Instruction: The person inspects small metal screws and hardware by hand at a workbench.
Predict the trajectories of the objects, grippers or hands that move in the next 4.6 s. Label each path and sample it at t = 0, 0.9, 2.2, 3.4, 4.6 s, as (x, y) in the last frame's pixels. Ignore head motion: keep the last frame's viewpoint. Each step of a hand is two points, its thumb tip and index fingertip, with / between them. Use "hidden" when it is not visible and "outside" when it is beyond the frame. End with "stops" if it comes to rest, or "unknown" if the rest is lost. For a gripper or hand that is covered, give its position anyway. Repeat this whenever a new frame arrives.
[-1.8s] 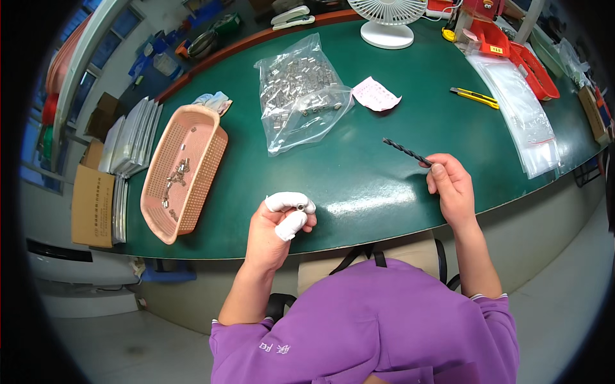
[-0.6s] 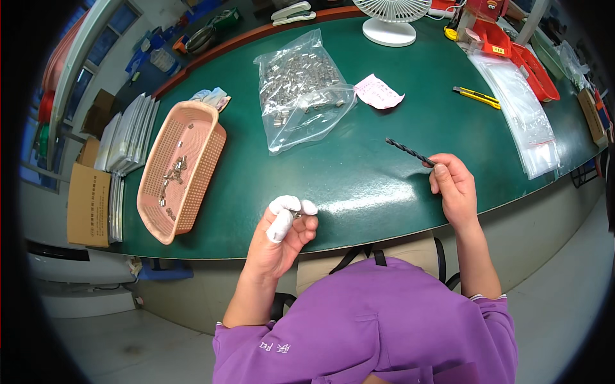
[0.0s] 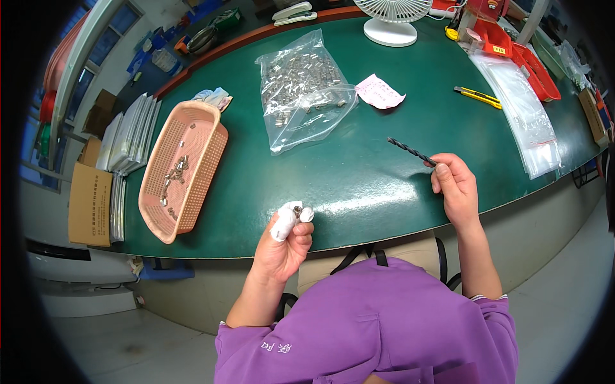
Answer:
black twist drill bit: (395, 169) (350, 211) (343, 216) (344, 229) (411, 142)
small silver metal sleeve: (297, 210) (308, 216) (310, 218) hidden hidden
left hand: (283, 212)/(294, 202) (296, 213)/(300, 207) (302, 214)/(301, 210) (306, 231)/(309, 226) (225, 200)/(217, 193)

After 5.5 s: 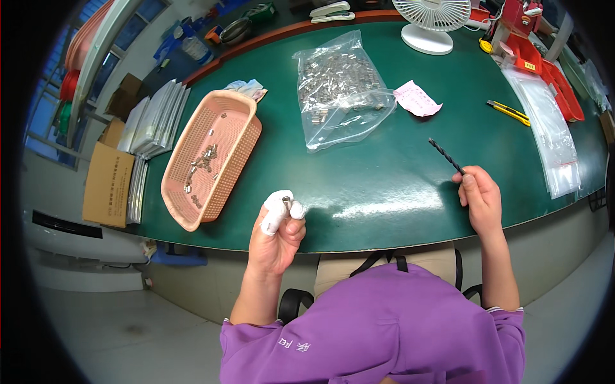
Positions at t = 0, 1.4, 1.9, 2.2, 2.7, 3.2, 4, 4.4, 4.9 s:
small silver metal sleeve: (286, 202) (298, 209) (292, 204) (290, 204) (277, 204) hidden hidden hidden hidden
left hand: (276, 205)/(287, 191) (289, 212)/(295, 198) (281, 212)/(293, 191) (277, 210)/(290, 190) (266, 207)/(275, 187) (227, 156)/(224, 141) (336, 115)/(338, 109) (339, 122)/(340, 115) (336, 221)/(337, 201)

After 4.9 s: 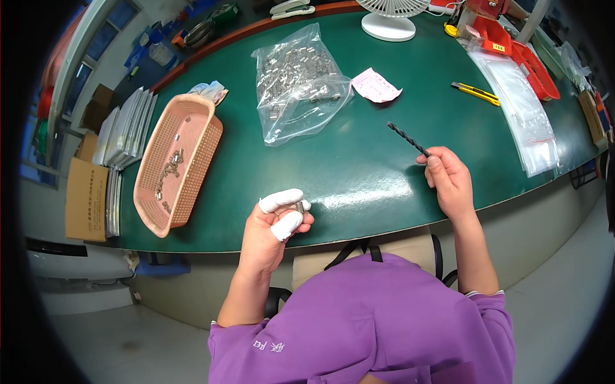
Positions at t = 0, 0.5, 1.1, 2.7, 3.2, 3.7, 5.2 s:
black twist drill bit: (409, 140) (411, 140) (412, 141) (413, 141) hidden hidden (326, 217)
small silver metal sleeve: (299, 206) (303, 215) (292, 212) (278, 207) (279, 210) (284, 208) (294, 219)
left hand: (298, 215)/(298, 195) (307, 225)/(299, 206) (294, 223)/(287, 204) (268, 213)/(279, 200) (281, 218)/(272, 201) (285, 219)/(276, 203) (289, 221)/(287, 215)

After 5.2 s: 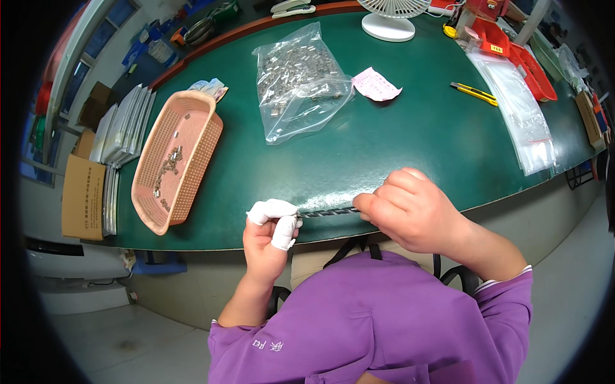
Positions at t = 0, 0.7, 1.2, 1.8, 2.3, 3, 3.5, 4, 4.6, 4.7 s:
black twist drill bit: (330, 212) (324, 198) (318, 204) (317, 203) (325, 192) (326, 196) (318, 209) (333, 187) (317, 203) (317, 203)
small silver metal sleeve: (296, 215) (295, 200) hidden hidden (291, 196) (292, 199) (279, 198) (264, 197) (277, 202) (277, 202)
left hand: (291, 217)/(290, 210) (287, 196)/(286, 195) (282, 209)/(285, 204) (284, 206)/(281, 199) (282, 189)/(285, 188) (283, 190)/(286, 189) (283, 210)/(284, 205) (256, 191)/(257, 189) (263, 196)/(273, 193) (263, 196)/(274, 194)
right hand: (376, 216)/(366, 206) (359, 201)/(357, 193) (347, 198)/(352, 223) (350, 192)/(353, 206) (363, 197)/(363, 185) (365, 196)/(357, 190) (350, 203)/(355, 221) (364, 199)/(359, 217) (373, 210)/(358, 196) (372, 211)/(357, 196)

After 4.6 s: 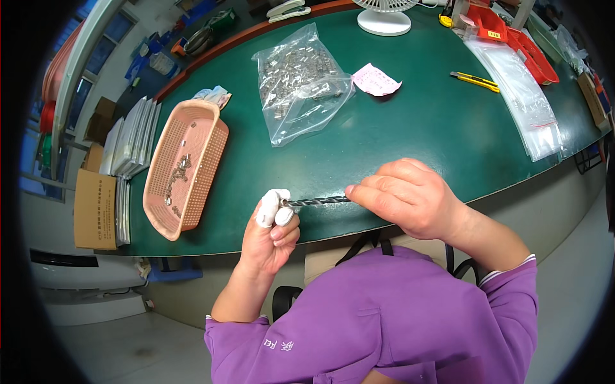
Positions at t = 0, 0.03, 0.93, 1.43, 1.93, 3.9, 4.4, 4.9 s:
black twist drill bit: (321, 201) (321, 201) (350, 164) (408, 135) (414, 135) (406, 136) stops
small silver metal sleeve: (283, 203) (284, 203) hidden hidden (246, 206) hidden hidden hidden
left hand: (269, 197)/(279, 194) (269, 197)/(280, 195) (263, 193)/(258, 186) (238, 201)/(234, 197) (236, 205)/(243, 198) (314, 99)/(316, 83) (313, 108)/(310, 99) (312, 123)/(308, 108)
right hand: (377, 205)/(361, 191) (377, 205)/(360, 191) (382, 167)/(377, 182) (435, 141)/(427, 141) (441, 140)/(432, 142) (435, 142)/(425, 142) stops

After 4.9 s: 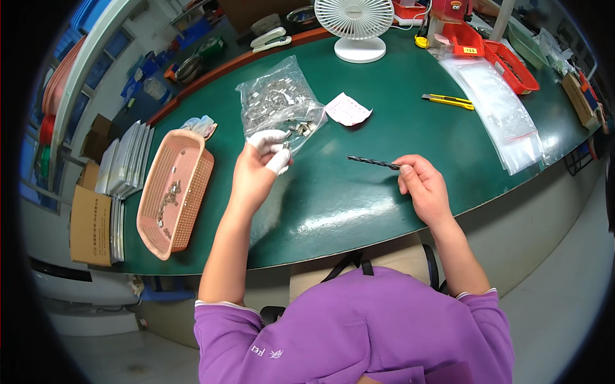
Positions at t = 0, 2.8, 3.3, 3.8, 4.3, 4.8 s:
black twist drill bit: (376, 162) hidden hidden (381, 162) (327, 221) (314, 230)
small silver metal sleeve: (286, 146) (283, 225) (277, 222) (273, 221) (284, 230) (289, 236)
left hand: (287, 154)/(284, 140) (281, 232)/(277, 213) (268, 226)/(274, 212) (259, 226)/(271, 216) (275, 228)/(278, 223) (273, 230)/(285, 228)

